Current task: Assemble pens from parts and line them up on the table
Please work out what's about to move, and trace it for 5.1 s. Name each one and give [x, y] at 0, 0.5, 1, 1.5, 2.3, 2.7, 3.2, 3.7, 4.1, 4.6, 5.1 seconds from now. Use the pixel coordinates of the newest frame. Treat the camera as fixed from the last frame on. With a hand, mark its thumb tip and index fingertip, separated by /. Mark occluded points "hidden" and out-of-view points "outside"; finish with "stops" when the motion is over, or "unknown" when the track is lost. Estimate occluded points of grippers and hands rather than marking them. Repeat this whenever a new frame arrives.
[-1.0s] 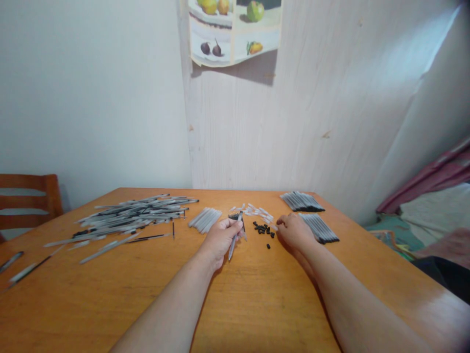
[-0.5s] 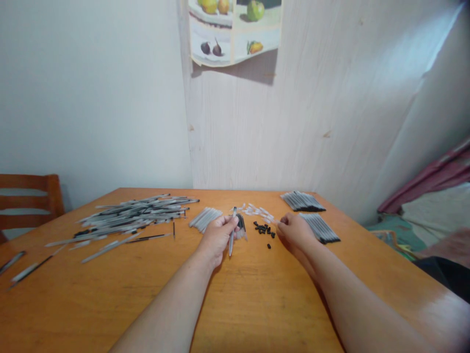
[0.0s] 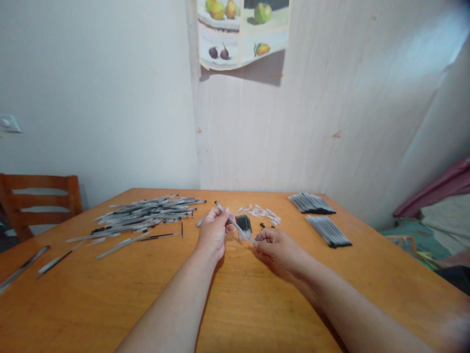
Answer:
grey pen with black end: [232, 220] [233, 221] [238, 222] [239, 224] [239, 222] [240, 218] [260, 225] [262, 233] [286, 208] [323, 226] [321, 227]
left hand: [231, 208]/[228, 213] [234, 210]/[231, 214] [238, 213]/[235, 217] [237, 215]/[236, 218] [237, 213]/[236, 217] [246, 216]/[244, 215] [254, 233]/[259, 230] [254, 235]/[261, 232] [251, 230]/[253, 219] [251, 229]/[251, 223] [251, 230]/[250, 224]
right hand: [256, 246]/[259, 247] [251, 241]/[257, 244] [252, 236]/[256, 241] [253, 236]/[258, 241] [253, 236]/[257, 240] [253, 233]/[256, 239] [272, 218]/[268, 224] [270, 238]/[274, 246] [305, 222]/[306, 228] [337, 235]/[337, 240] [334, 237]/[335, 241]

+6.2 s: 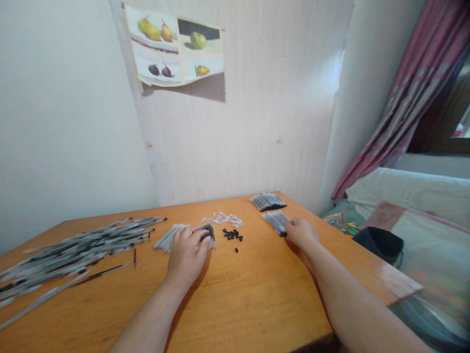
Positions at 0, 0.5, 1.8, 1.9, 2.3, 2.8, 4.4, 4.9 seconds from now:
left hand: [208, 238]/[208, 234] [192, 231]/[193, 229] [166, 246]/[170, 240] [166, 246]/[170, 241] [169, 251]/[173, 246] [171, 254]/[171, 250] [194, 246]/[194, 248] [195, 233]/[193, 234]
right hand: [288, 225]/[288, 231] [281, 224]/[281, 230] [226, 221]/[232, 232] [224, 225]/[229, 236] [224, 235]/[228, 244] [223, 236]/[228, 247] [225, 234]/[223, 221] [219, 239]/[220, 244]

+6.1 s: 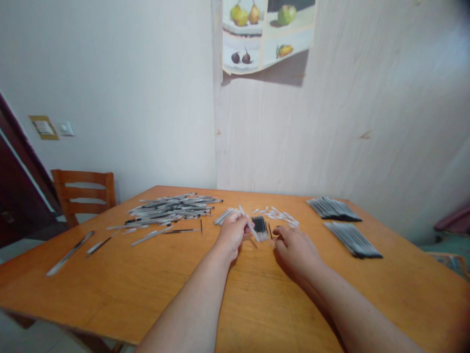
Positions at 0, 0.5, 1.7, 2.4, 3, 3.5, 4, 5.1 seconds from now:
translucent pen barrel: [250, 225] [250, 226] [256, 233] [257, 233] [258, 234] [257, 228] [262, 231] [265, 250]
black ink refill: [269, 230] [269, 230] [273, 233] [275, 234] [269, 230] [264, 228] [274, 218] [296, 223]
left hand: [250, 216]/[250, 221] [252, 218]/[251, 223] [258, 224]/[256, 229] [259, 225]/[256, 230] [260, 223]/[261, 228] [257, 219]/[257, 222] [264, 223]/[264, 226] [277, 244]/[276, 248]
right hand: [281, 239]/[275, 235] [280, 246]/[282, 249] [285, 247]/[286, 248] [287, 244]/[288, 246] [279, 241]/[283, 249] [271, 240]/[272, 245] [287, 212]/[291, 217] [313, 205]/[317, 209]

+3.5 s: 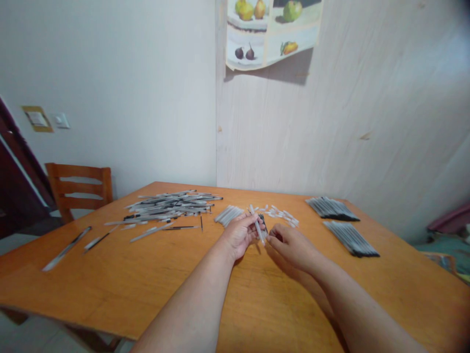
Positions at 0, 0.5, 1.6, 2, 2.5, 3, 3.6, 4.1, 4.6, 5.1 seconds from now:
translucent pen barrel: [258, 226] [263, 229] [266, 247] [267, 251] [267, 243] stops
black ink refill: [265, 226] [276, 216] [297, 221] [297, 224] [281, 230] hidden hidden hidden hidden hidden
small black end plug: hidden [297, 251] [297, 251] [297, 251] [297, 251] [297, 251] [297, 251] [297, 251] [296, 251] [290, 233]
left hand: [259, 217]/[259, 219] [265, 221]/[265, 224] [279, 242]/[277, 245] [278, 244]/[278, 249] [277, 237]/[277, 243] [276, 234]/[274, 238] [275, 233]/[273, 236] [273, 232]/[271, 235] [273, 233]/[272, 236] [275, 234]/[273, 239]
right hand: [271, 238]/[273, 243] [289, 210]/[292, 215] [315, 203]/[318, 208] [310, 205]/[314, 209] [290, 212]/[291, 219] [280, 221]/[278, 232] [287, 215]/[281, 227] [300, 240]/[303, 243] [300, 256]/[300, 254] [289, 235]/[292, 235]

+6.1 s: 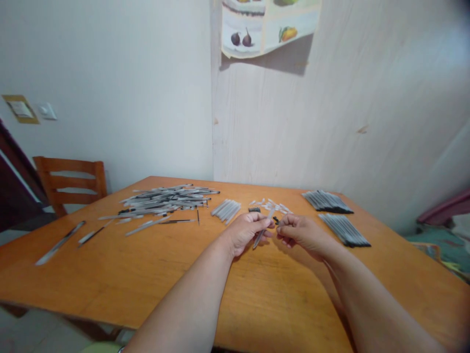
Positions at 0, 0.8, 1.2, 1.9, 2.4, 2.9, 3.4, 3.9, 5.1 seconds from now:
translucent pen barrel: [264, 228] [272, 227] [274, 220] [278, 226] [279, 224] [275, 224] [275, 225] [274, 225] [278, 225]
small black end plug: [278, 227] hidden hidden hidden hidden [287, 213] [289, 213] [289, 213] [294, 212]
left hand: [274, 222]/[272, 225] [280, 220]/[279, 223] [280, 222]/[279, 226] [284, 226]/[284, 229] [285, 228]/[284, 230] [283, 227]/[281, 229] stops
right hand: [277, 231]/[281, 232] [280, 219]/[283, 220] [288, 211]/[289, 214] [293, 210]/[293, 209] [291, 210]/[291, 208] [289, 211]/[288, 208] [287, 213]/[284, 210] [287, 213]/[285, 211] [288, 213]/[285, 218]

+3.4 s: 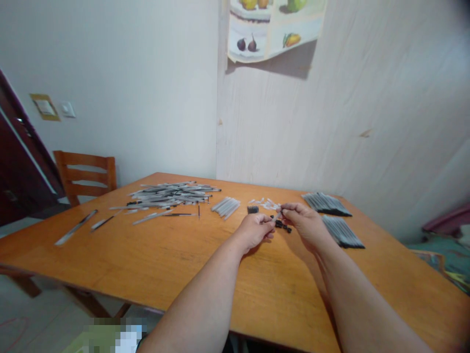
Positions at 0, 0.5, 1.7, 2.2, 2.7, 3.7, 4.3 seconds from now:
right hand: [283, 212]/[280, 209] [282, 212]/[281, 210] [282, 211]/[280, 216] [279, 211]/[283, 222] [278, 210]/[285, 227] [278, 208]/[283, 221] [280, 209]/[283, 218]

